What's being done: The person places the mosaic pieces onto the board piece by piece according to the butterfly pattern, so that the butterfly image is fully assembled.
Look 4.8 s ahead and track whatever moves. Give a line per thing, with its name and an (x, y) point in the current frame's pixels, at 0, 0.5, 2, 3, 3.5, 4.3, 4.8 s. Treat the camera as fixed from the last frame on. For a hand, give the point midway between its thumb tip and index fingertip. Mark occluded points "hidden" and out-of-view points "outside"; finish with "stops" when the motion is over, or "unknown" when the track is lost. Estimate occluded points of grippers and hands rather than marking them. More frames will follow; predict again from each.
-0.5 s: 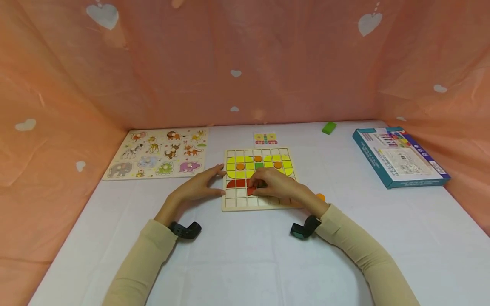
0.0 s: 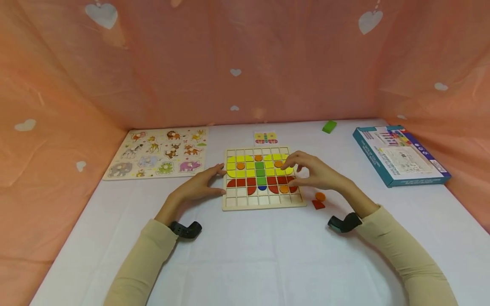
orange round mosaic piece: (320, 196) (320, 196) (247, 181) (241, 191) stops
right hand: (282, 178) (315, 196) (242, 184) (236, 191) (242, 182) (308, 203) (309, 198)

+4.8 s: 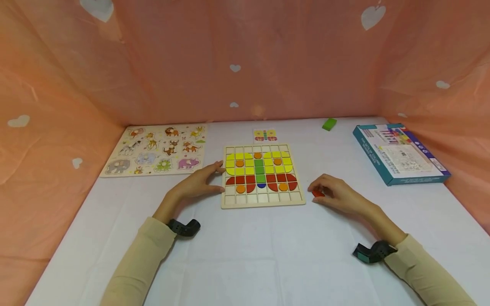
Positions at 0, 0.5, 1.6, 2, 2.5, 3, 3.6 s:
red quarter-circle mosaic piece: (318, 194) (318, 187) (309, 177) (245, 173) (230, 187) stops
right hand: (309, 196) (314, 188) (304, 179) (243, 175) (225, 190) stops

